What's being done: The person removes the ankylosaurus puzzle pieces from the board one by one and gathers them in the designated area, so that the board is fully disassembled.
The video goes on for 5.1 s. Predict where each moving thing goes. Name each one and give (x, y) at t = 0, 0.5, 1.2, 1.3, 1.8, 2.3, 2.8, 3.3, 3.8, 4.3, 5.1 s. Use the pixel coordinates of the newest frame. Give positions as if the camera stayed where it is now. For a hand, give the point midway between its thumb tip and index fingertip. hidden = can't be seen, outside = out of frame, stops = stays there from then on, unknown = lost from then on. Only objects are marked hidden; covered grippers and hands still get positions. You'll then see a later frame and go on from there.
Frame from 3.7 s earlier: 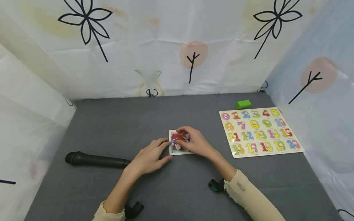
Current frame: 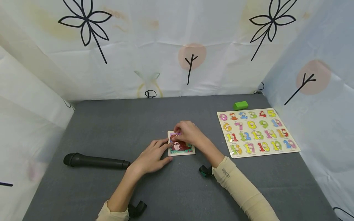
purple and red corner puzzle piece: (174, 135) (175, 135) (174, 135) (174, 135) (174, 134) (175, 134) (183, 131) (197, 130) (197, 131) (198, 131) hidden
right hand: (172, 137) (173, 137) (173, 137) (173, 137) (171, 136) (172, 134) (182, 131) (196, 129) (197, 129) (197, 130) (188, 133)

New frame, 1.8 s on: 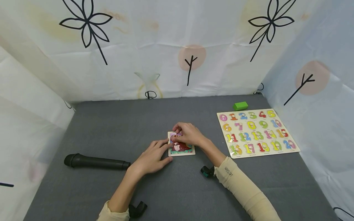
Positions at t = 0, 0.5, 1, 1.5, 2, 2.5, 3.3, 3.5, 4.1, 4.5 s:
purple and red corner puzzle piece: (174, 134) (175, 135) (183, 131) (197, 131) (197, 131) (198, 132) hidden hidden hidden hidden
right hand: (171, 137) (173, 135) (182, 131) (196, 129) (197, 130) (197, 131) (188, 133) (184, 135) (174, 138) (174, 138)

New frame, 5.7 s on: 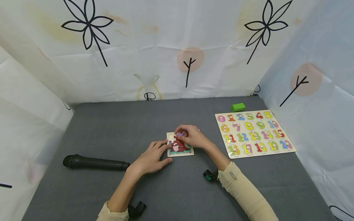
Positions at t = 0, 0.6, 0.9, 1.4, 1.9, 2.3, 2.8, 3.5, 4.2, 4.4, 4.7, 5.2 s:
purple and red edge puzzle piece: (181, 136) (184, 134) (189, 133) (201, 132) (203, 132) (203, 132) (203, 132) (203, 132) (205, 132) stops
right hand: (175, 136) (180, 134) (187, 132) (199, 132) (203, 131) (202, 130) (202, 131) (202, 130) (194, 133) (189, 136) (183, 139) (183, 140)

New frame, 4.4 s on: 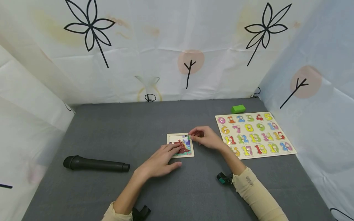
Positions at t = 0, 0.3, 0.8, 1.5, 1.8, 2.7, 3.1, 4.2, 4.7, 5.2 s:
purple and blue corner puzzle piece: (186, 138) (186, 138) (187, 138) (187, 136) (187, 137) (202, 136) (211, 133) stops
right hand: (189, 137) (183, 140) (183, 141) (182, 138) (184, 137) (200, 134) (209, 132) (211, 133) (212, 132) (205, 132)

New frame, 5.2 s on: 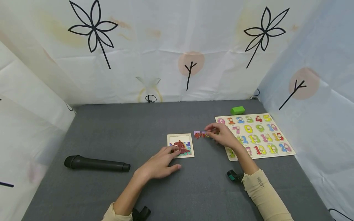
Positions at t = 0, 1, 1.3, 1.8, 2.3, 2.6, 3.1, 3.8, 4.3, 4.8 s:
blue and red dinosaur face puzzle piece: (174, 145) (174, 145) (173, 147) (173, 146) (173, 145) (173, 145) (173, 145) (189, 142) (197, 142) (198, 142)
right hand: (205, 133) (170, 142) (169, 144) (170, 146) (170, 147) (170, 146) (171, 145) (188, 142) (197, 141) (196, 141)

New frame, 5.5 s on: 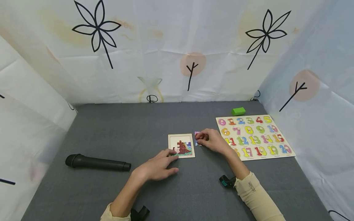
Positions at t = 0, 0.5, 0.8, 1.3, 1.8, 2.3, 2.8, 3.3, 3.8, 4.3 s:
right hand: (197, 141) (194, 142) (190, 143) (181, 144) (179, 145) (179, 146) (179, 146) (179, 145) (179, 145) (184, 143)

